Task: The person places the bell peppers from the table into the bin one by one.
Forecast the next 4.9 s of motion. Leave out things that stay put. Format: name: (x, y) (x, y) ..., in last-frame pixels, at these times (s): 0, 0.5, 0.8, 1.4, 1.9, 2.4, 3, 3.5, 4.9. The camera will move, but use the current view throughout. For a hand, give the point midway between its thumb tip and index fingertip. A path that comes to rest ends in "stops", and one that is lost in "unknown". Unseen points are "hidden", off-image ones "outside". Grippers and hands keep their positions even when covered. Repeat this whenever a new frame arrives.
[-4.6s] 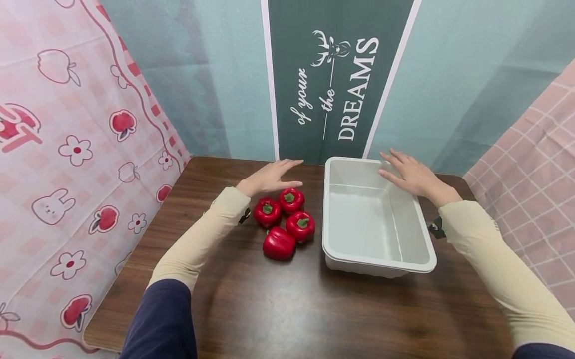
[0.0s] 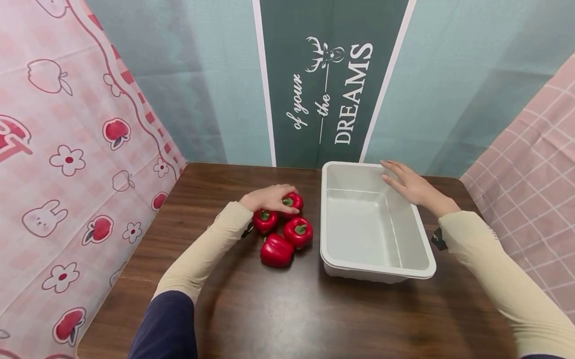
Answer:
red bell pepper: (290, 204) (292, 200) (292, 199) (294, 196) (295, 192) (294, 189) (295, 185) (297, 183) (302, 179)
left hand: (303, 206) (304, 202) (304, 201) (305, 197) (306, 194) (305, 190) (306, 187) (307, 184) (312, 180)

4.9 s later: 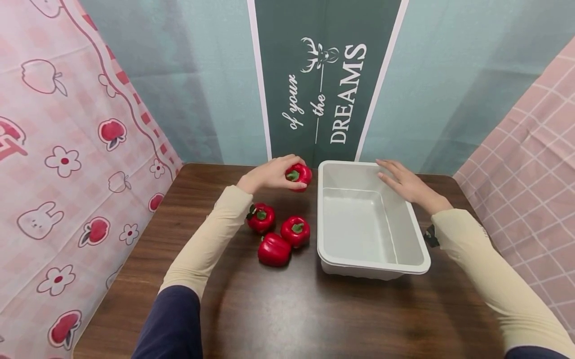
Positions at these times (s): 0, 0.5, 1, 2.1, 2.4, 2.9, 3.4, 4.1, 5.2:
red bell pepper: (298, 177) (301, 174) (303, 171) (309, 170) (310, 168) (312, 167) (314, 167) (319, 166) (326, 165)
left hand: (309, 179) (312, 175) (316, 173) (320, 171) (322, 170) (324, 168) (326, 168) (331, 167) (339, 165)

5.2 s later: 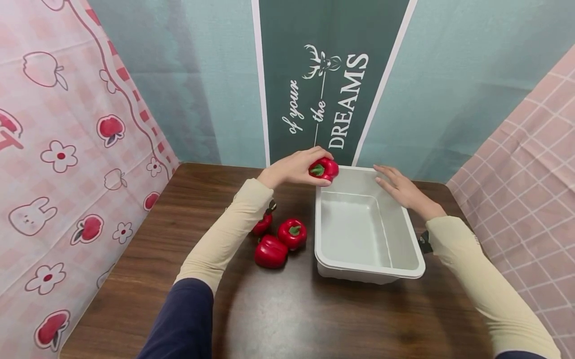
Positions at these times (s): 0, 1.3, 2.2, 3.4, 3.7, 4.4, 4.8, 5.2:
red bell pepper: (323, 172) (331, 173) (334, 177) (336, 181) (337, 181) (339, 182) (338, 183) (364, 218)
left hand: (336, 172) (343, 175) (346, 180) (348, 183) (349, 183) (350, 184) (350, 185) (351, 180)

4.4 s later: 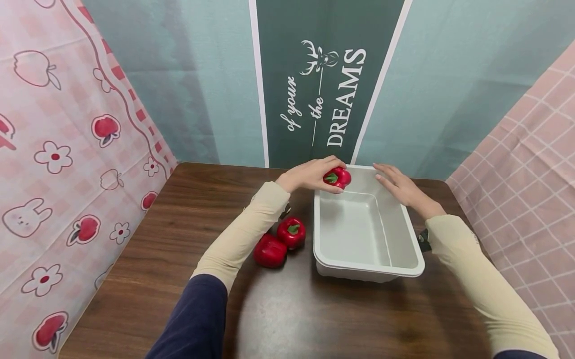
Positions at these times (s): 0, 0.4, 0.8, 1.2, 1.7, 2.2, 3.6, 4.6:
red bell pepper: (338, 179) (337, 180) (364, 215) stops
left hand: (349, 182) (349, 183) (350, 177) (347, 177) (344, 177) (341, 178) (325, 180) (320, 183)

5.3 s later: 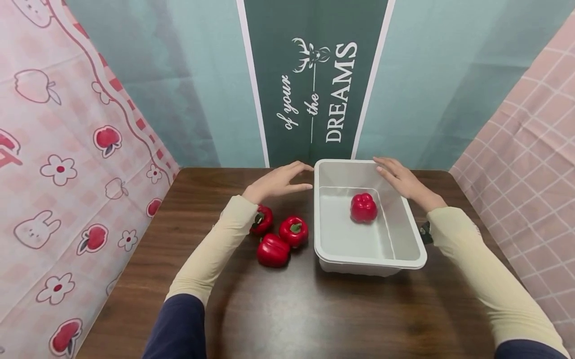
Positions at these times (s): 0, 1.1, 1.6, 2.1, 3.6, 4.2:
left hand: (317, 181) (310, 186) (308, 188) (306, 189) (297, 199) (291, 202)

